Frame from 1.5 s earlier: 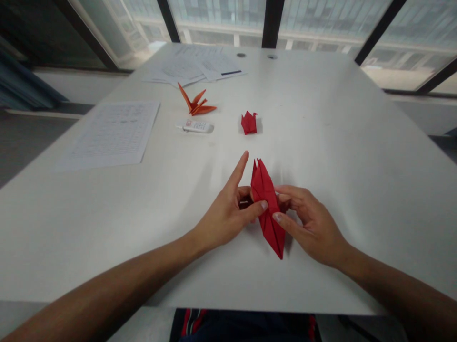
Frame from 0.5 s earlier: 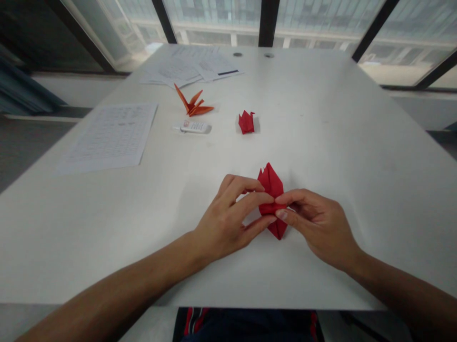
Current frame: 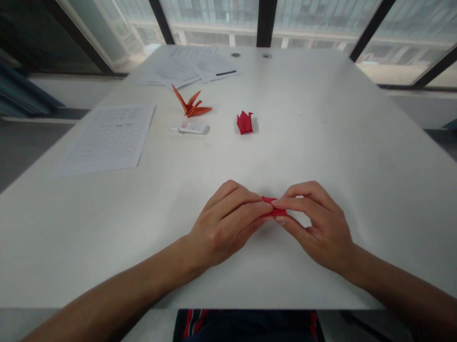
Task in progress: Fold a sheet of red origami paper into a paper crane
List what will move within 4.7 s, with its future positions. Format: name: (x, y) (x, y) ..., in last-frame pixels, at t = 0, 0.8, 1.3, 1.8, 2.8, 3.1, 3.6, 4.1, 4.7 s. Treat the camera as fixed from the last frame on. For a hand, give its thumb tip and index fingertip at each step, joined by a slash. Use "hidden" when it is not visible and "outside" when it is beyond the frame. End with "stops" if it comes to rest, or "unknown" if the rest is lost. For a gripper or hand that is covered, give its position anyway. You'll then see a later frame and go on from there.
red origami crane: (273, 206) (275, 215) (274, 214) (268, 205) (275, 204) (273, 207) (279, 233) (275, 232) (269, 215)
left hand: (267, 219)/(273, 210) (273, 215)/(274, 209) (276, 212)/(272, 205) (265, 195)/(263, 183) (269, 200)/(266, 208) (270, 203)/(264, 205) (259, 215)/(278, 217) (257, 216)/(277, 217) (270, 210)/(265, 206)
right hand: (277, 215)/(273, 204) (281, 206)/(279, 210) (277, 198)/(280, 209) (287, 198)/(275, 181) (277, 201)/(283, 192) (276, 201)/(275, 202) (281, 207)/(276, 201) (274, 210)/(268, 203) (278, 206)/(272, 199)

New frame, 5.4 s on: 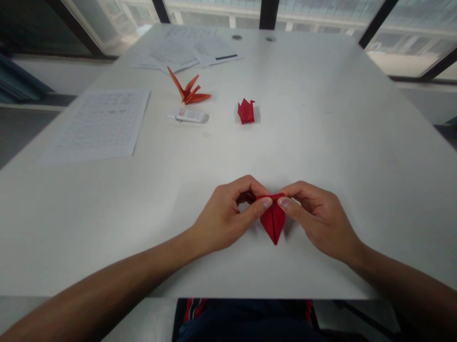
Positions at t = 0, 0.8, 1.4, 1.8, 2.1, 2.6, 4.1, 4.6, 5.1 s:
red origami crane: (273, 216) (269, 221) (265, 217) (275, 189) (277, 190) (276, 189) (272, 189) stops
left hand: (274, 202)/(268, 205) (275, 199)/(265, 206) (265, 192)/(264, 197) (268, 193)/(271, 199) (278, 205)/(271, 202) (275, 204)/(273, 197) (269, 192)/(259, 185) (268, 192)/(262, 179) (266, 196)/(263, 189)
right hand: (279, 200)/(275, 202) (276, 198)/(269, 195) (270, 213)/(262, 206) (277, 198)/(273, 187) (276, 196)/(273, 190) (278, 194)/(276, 187) (278, 198)/(276, 183) (278, 192)/(273, 192) (282, 194)/(278, 182)

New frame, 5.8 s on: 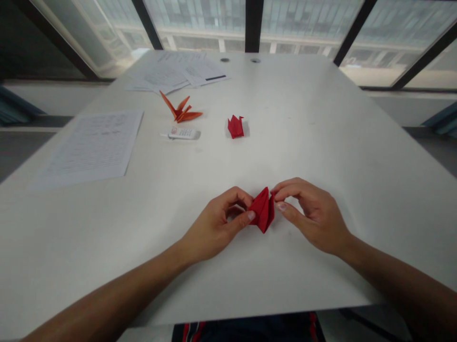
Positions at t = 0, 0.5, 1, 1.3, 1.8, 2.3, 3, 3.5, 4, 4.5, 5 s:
left hand: (257, 214)/(253, 211) (258, 217)/(254, 214) (258, 212)/(252, 211) (256, 213)/(252, 211) (255, 214)/(251, 213) (254, 209)/(248, 208) (254, 208)/(249, 206) (253, 205)/(252, 208) (249, 202)/(249, 206) (262, 218)/(261, 210) (259, 211)/(252, 210)
right hand: (277, 205)/(275, 202) (279, 204)/(276, 203) (282, 205)/(278, 207) (277, 208)/(274, 209) (278, 204)/(277, 202) (279, 195)/(276, 181) (271, 209)/(269, 207) (270, 213)/(267, 214) (274, 221)/(259, 223) (269, 215)/(267, 204) (267, 214)/(265, 212)

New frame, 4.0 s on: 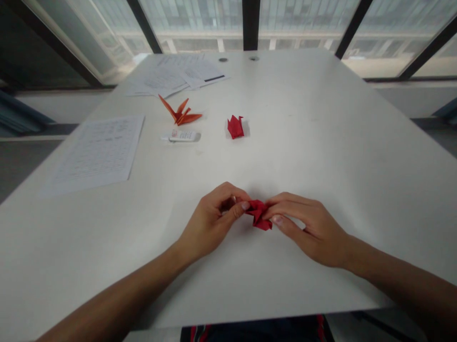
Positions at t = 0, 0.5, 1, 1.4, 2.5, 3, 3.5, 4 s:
red origami crane: (259, 214) (265, 211) (262, 211) (263, 190) (257, 205) (246, 193) (245, 194) (252, 204)
left hand: (250, 204)/(250, 207) (264, 220)/(262, 212) (261, 213)/(253, 211) (233, 185)/(221, 170) (247, 205)/(243, 208) (224, 186)/(227, 190) (225, 189)/(230, 191) (238, 191)/(234, 188)
right hand: (276, 222)/(261, 225) (271, 216)/(268, 206) (269, 215)/(267, 213) (281, 191)/(283, 196) (269, 213)/(272, 217) (273, 203)/(278, 208) (275, 201)/(283, 207) (273, 198)/(281, 207)

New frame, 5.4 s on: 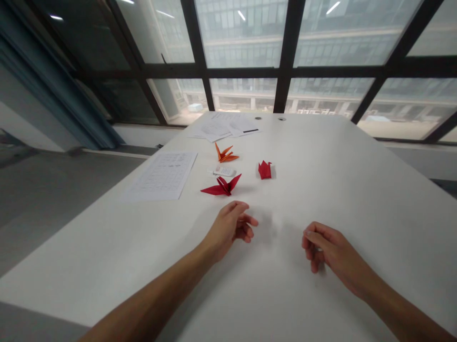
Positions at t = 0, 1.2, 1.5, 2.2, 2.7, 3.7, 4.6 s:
red origami crane: (224, 188) (221, 187) (218, 188) (278, 249) (280, 256) stops
left hand: (250, 205)/(247, 209) (216, 188)/(217, 188) (213, 186)/(215, 187) (277, 234)/(272, 242) (282, 243)/(277, 252) (278, 242)/(281, 246) (278, 245)/(281, 249)
right hand: (302, 230)/(306, 247) (297, 241)/(301, 253) (297, 242)/(302, 254) (299, 252)/(298, 240) (299, 259)/(291, 246) (303, 254)/(298, 247) (302, 257)/(289, 251)

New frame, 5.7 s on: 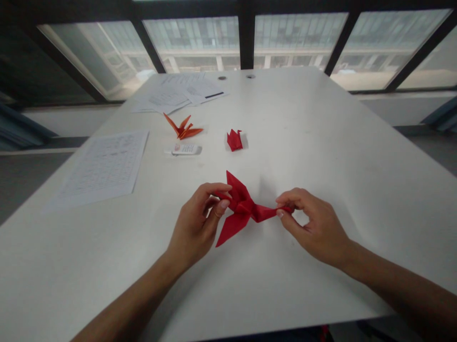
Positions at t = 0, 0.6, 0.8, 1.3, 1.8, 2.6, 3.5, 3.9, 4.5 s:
red origami crane: (244, 210) (257, 222) (254, 217) (248, 208) (179, 160) (173, 162) stops
red origami crane: (234, 141) (234, 141) (234, 141) (234, 141) (234, 141) (232, 140) (254, 182) (258, 186) (258, 189)
left hand: (229, 202)/(230, 191) (249, 218)/(252, 206) (245, 213)/(245, 199) (237, 203)/(235, 194) (161, 173)/(143, 158) (234, 214)/(242, 213) (258, 187)/(259, 187) (255, 183)/(266, 178) (263, 196)/(255, 176)
right hand: (283, 211)/(277, 205) (273, 226)/(268, 208) (270, 222)/(266, 206) (269, 230)/(257, 205) (272, 226)/(263, 210) (233, 143)/(244, 136) (263, 187)/(260, 191) (265, 194)/(262, 192) (267, 197)/(268, 199)

